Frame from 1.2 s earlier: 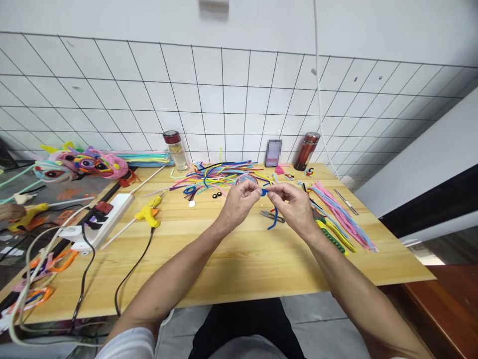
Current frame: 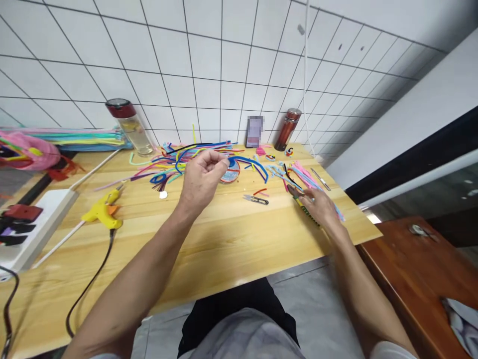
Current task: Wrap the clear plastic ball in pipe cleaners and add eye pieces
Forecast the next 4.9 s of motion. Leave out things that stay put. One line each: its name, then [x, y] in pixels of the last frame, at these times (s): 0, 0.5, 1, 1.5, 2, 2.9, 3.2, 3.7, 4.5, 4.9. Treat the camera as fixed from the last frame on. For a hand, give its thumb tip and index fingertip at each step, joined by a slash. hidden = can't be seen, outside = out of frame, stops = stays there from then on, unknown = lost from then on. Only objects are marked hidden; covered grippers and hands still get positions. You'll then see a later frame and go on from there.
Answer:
blue pipe cleaner coil: [232, 162] [237, 166] [224, 152] [226, 154] [231, 164] [238, 168] [241, 169] [242, 164] [245, 171] [249, 179]
yellow and green pliers: [302, 202] [302, 199] [261, 197] [246, 180] [247, 177] [252, 181] [253, 181] [295, 204] [300, 208] [300, 208]
left hand: [231, 161]/[227, 164] [237, 166]/[233, 169] [223, 151]/[220, 155] [222, 154]/[223, 157] [227, 163]/[229, 168] [232, 167]/[234, 173] [235, 168]/[237, 173] [236, 165]/[237, 169] [240, 174]/[241, 177] [247, 180]/[246, 183]
right hand: [298, 194]/[299, 191] [304, 207]/[307, 201] [260, 206]/[255, 210] [243, 192]/[242, 194] [246, 189]/[244, 191] [252, 190]/[249, 189] [251, 192]/[250, 194] [293, 210]/[292, 202] [250, 175]/[247, 179] [255, 177]/[259, 183]

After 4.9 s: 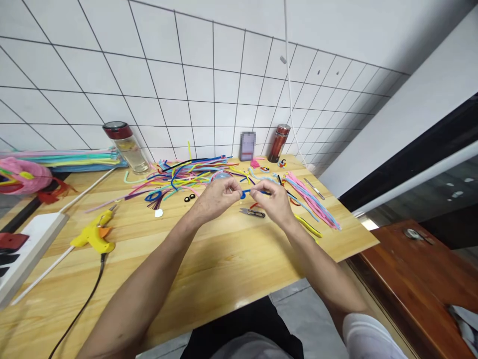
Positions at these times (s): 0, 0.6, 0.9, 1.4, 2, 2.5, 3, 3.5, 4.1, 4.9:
blue pipe cleaner coil: [243, 194] [248, 200] [243, 185] [244, 190] [235, 209] [233, 217] [233, 211] [233, 213] [232, 212] [230, 208]
blue pipe cleaner offcut: [263, 192] [279, 179] [278, 186] [276, 196] stops
left hand: [241, 195]/[240, 198] [246, 200]/[244, 202] [242, 185]/[238, 188] [246, 189]/[241, 194] [237, 207]/[230, 213] [234, 214]/[229, 220] [236, 214]/[231, 213] [234, 215]/[231, 214] [233, 215]/[230, 210] [231, 210]/[227, 212]
right hand: [249, 192]/[253, 198] [275, 187]/[277, 191] [261, 186]/[263, 181] [245, 190]/[246, 188] [236, 210]/[237, 206] [234, 219]/[234, 215] [232, 213]/[236, 209] [232, 215]/[237, 211] [233, 214]/[236, 211] [231, 211]/[235, 209]

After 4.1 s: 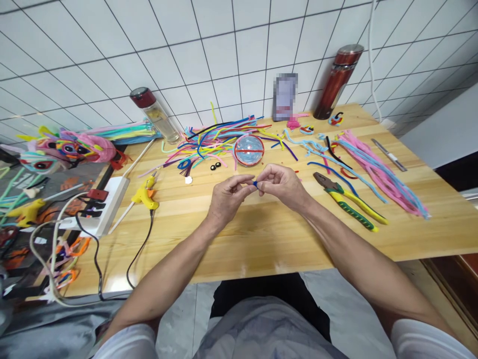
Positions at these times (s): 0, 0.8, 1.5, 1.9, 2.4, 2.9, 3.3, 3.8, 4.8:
left hand: [256, 186]/[253, 181] [252, 180]/[249, 183] [257, 186]/[253, 185] [250, 182]/[249, 179] [252, 183]/[252, 184] [256, 188]/[255, 188] [256, 188]/[253, 190] stops
right hand: [255, 185]/[260, 182] [251, 182]/[258, 179] [251, 182]/[253, 180] [254, 180]/[253, 176] [251, 186]/[256, 181] [255, 185]/[261, 185] [255, 186]/[260, 185] [255, 184]/[258, 184] [250, 188]/[250, 182]

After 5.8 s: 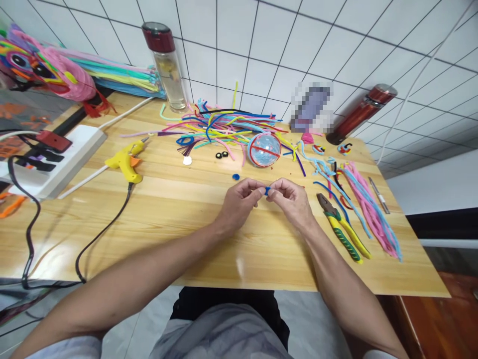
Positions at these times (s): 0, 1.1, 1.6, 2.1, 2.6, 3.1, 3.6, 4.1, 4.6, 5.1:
blue pipe cleaner coil: [267, 190] [267, 193] [267, 198] [256, 210] [267, 195] [268, 193] [268, 197] [268, 200] [270, 196] [271, 194]
left hand: [267, 189]/[264, 190] [266, 192]/[263, 198] [264, 198]/[263, 205] [249, 209]/[250, 215] [266, 193]/[266, 189] [270, 196]/[267, 194] [272, 199]/[266, 198] [272, 202]/[264, 200] [270, 196]/[270, 194] [273, 193]/[270, 185]
right hand: [267, 190]/[270, 193] [270, 196]/[269, 193] [270, 201]/[266, 194] [263, 212]/[257, 205] [267, 195]/[274, 185] [267, 194]/[274, 188] [267, 198]/[272, 193] [265, 202]/[271, 196] [271, 196]/[276, 190] [275, 194]/[278, 188]

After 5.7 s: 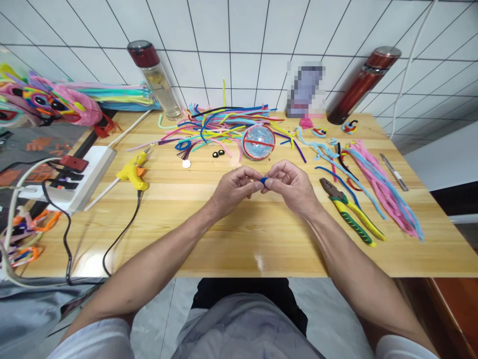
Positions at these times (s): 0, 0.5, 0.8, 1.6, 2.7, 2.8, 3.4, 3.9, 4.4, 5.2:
left hand: [268, 184]/[262, 179] [263, 179]/[257, 183] [259, 181]/[256, 185] [259, 184]/[256, 189] [259, 185]/[260, 190] [259, 185]/[260, 191] [263, 185]/[260, 181] [261, 183]/[258, 183] [262, 182]/[257, 179] [264, 184]/[258, 185]
right hand: [264, 181]/[270, 176] [258, 181]/[262, 176] [258, 181]/[261, 177] [257, 186]/[256, 178] [263, 183]/[262, 184] [263, 182]/[262, 183] [262, 181]/[264, 180] stops

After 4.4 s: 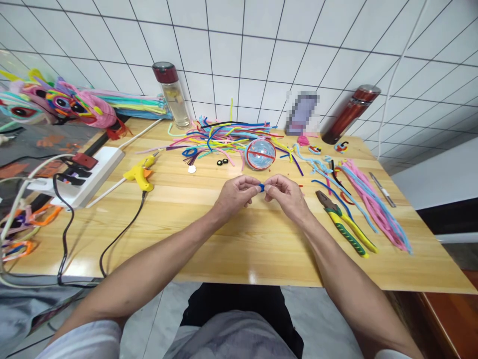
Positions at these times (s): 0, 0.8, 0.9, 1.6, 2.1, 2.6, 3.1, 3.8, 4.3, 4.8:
left hand: [265, 189]/[259, 187] [266, 191]/[260, 193] [266, 192]/[260, 193] [264, 193]/[260, 195] [264, 190]/[259, 192] [262, 193]/[258, 197] [262, 190]/[257, 191] [262, 187]/[255, 191] [263, 187]/[256, 190] [262, 188]/[255, 186]
right hand: [264, 187]/[265, 188] [263, 189]/[263, 187] [263, 188]/[264, 187] [264, 190]/[264, 183] [264, 190]/[265, 183] [263, 196]/[259, 191] [263, 187]/[265, 183] [259, 190]/[256, 184] [260, 189]/[258, 185] [297, 133]/[298, 123]

